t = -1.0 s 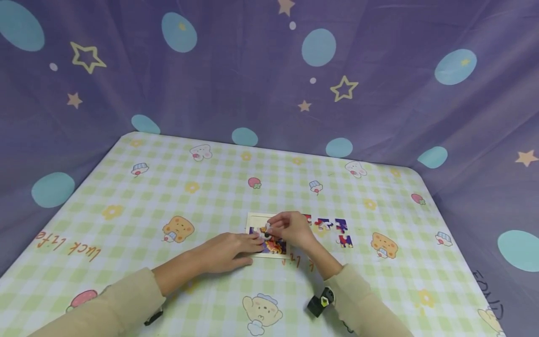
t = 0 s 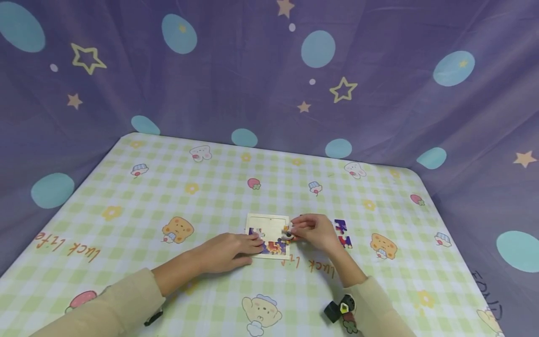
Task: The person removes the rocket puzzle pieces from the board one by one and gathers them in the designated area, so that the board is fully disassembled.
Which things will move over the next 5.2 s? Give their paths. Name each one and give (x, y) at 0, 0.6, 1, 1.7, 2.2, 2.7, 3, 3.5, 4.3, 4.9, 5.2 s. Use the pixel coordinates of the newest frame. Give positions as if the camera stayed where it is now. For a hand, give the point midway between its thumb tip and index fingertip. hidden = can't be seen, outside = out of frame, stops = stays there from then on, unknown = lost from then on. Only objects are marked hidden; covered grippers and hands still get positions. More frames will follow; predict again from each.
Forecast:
white and orange puzzle piece: (286, 235) (314, 241) (326, 241) stops
purple and white puzzle piece: (255, 231) (255, 231) (255, 231) (255, 231) (255, 231) (255, 231) (255, 231) (252, 233) (258, 228) (277, 224) (289, 230)
right hand: (285, 228) (312, 234) (323, 236) (324, 234) (300, 231) (271, 230) (256, 233) (250, 231) (256, 224) (276, 221) (287, 227)

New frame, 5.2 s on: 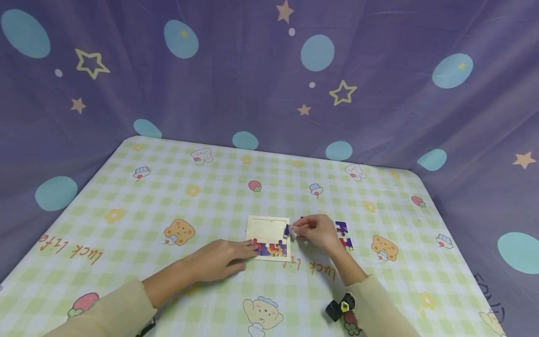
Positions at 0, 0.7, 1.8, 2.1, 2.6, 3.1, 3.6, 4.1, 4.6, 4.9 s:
purple and white puzzle piece: (290, 231) (308, 241) stops
orange and purple corner puzzle piece: (280, 249) (280, 249) (280, 249) (280, 249) (279, 250) (279, 250) (275, 248) (289, 251) (321, 258) (343, 264)
right hand: (288, 228) (305, 235) (298, 235) (283, 240) (273, 242) (273, 241) (270, 241) (284, 244) (317, 250) (336, 258)

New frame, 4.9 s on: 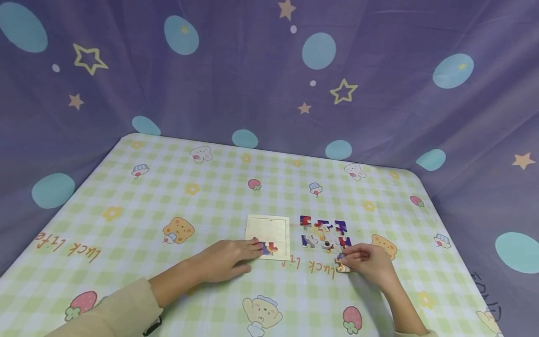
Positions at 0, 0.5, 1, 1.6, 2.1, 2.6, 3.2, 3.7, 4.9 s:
right hand: (336, 257) (344, 256) (343, 255) (343, 255) (335, 249) (289, 243) (264, 248) stops

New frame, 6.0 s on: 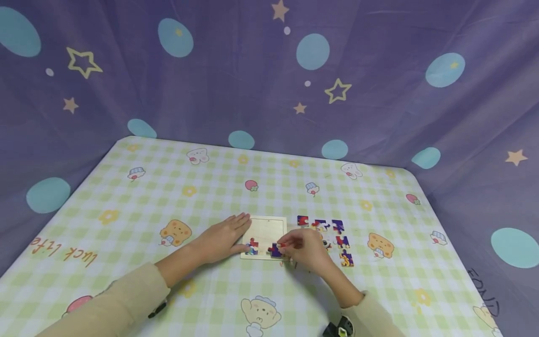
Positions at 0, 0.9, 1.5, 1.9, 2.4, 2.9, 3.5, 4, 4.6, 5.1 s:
purple and red puzzle piece: (275, 251) (320, 260) (327, 260) stops
blue and red corner puzzle piece: (252, 248) (252, 248) (252, 248) (252, 248) (252, 248) (252, 248) (252, 248) (252, 247) (254, 248) (268, 250)
right hand: (274, 248) (317, 256) (325, 255) (325, 255) (327, 250) (294, 242) (253, 245) (247, 243) (249, 240) (262, 240)

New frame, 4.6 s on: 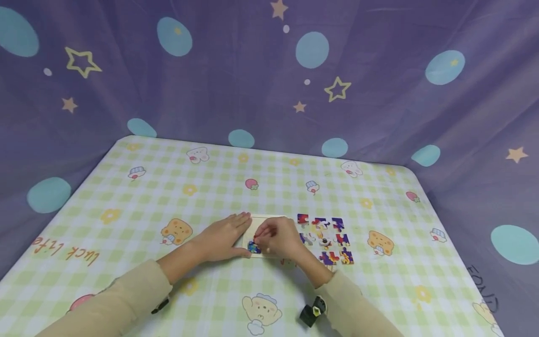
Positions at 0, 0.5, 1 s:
blue and red corner puzzle piece: (254, 246) (269, 248) (287, 250)
right hand: (249, 238) (262, 239) (281, 242)

